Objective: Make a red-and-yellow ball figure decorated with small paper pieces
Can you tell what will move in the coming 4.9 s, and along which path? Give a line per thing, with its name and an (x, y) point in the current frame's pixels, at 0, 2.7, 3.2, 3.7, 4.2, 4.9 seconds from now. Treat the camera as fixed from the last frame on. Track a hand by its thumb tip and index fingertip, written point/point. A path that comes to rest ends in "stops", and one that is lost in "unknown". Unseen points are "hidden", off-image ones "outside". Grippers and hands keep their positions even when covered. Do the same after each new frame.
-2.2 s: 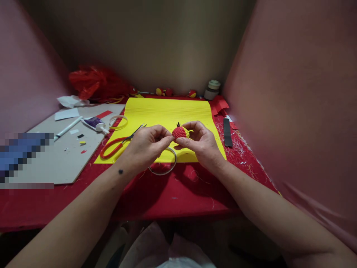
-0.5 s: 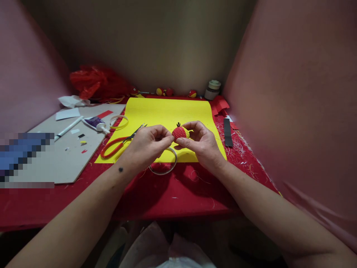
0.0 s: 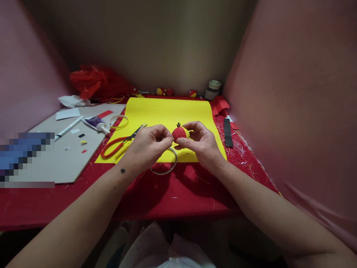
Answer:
small white paper piece: hidden outside outside (87, 257) (101, 246) (106, 245)
left hand: (173, 139)/(172, 144) outside outside (79, 254)/(88, 237) (82, 261)/(109, 235) (94, 240)/(106, 223)

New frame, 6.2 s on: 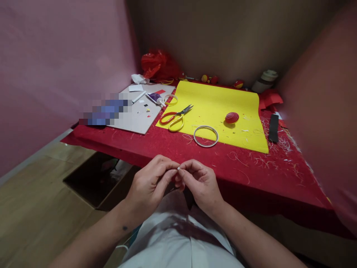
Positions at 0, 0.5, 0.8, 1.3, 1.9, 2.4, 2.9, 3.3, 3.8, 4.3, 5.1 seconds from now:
small white paper piece: (178, 169) (179, 168) (180, 166) (181, 163) (180, 161) (178, 162) (177, 164) (179, 162) hidden hidden hidden
left hand: (173, 171)/(182, 171) (172, 162)/(175, 162) (176, 166)/(179, 172) (176, 164)/(175, 161) (176, 171)/(177, 174) (170, 165)/(172, 166) (172, 168)/(174, 169) (169, 175)/(170, 181) (176, 166)/(179, 170) (177, 168)/(180, 174) (178, 171)/(182, 172)
right hand: (177, 171)/(179, 173) (178, 172)/(178, 171) (180, 173)/(177, 172) (183, 167)/(180, 166) (182, 168)/(179, 165) (181, 168)/(176, 165) (181, 171)/(177, 168) (183, 169)/(178, 165) (181, 170)/(177, 170) (182, 171)/(179, 172) (184, 171)/(180, 172)

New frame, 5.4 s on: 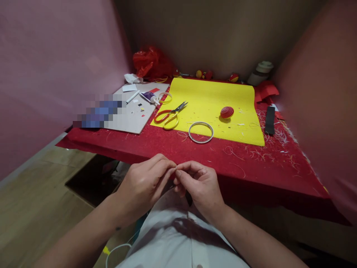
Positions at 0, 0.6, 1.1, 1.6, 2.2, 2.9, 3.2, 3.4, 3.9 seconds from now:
right hand: (173, 172)/(174, 173) (175, 172)/(174, 173) (176, 174)/(176, 175) (176, 176)/(176, 178) (179, 177)/(179, 178) (179, 174)/(178, 175) (178, 174)/(180, 175) stops

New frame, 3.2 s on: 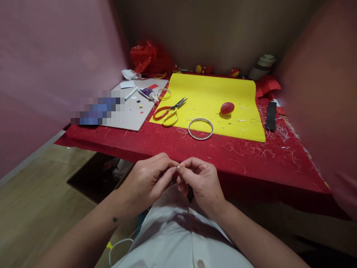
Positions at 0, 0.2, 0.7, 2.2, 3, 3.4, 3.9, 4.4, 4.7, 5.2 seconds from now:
right hand: (177, 170)/(179, 172) (178, 171)/(179, 172) (178, 169)/(180, 173) (178, 170)/(178, 175) (179, 173)/(179, 176) stops

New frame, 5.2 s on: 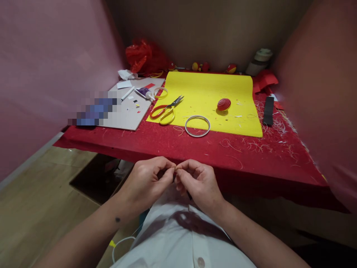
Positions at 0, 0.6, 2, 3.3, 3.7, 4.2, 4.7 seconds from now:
left hand: (173, 169)/(176, 175) (177, 168)/(177, 175) (176, 170)/(176, 177) (144, 164)/(143, 176) (136, 144)/(138, 150) (128, 114)/(129, 115) (138, 111)/(138, 113)
right hand: (176, 172)/(175, 175) (175, 172)/(177, 175) (174, 170)/(177, 176) (180, 158)/(180, 161) (173, 125)/(175, 131) (176, 143)/(177, 147) (176, 146)/(176, 149)

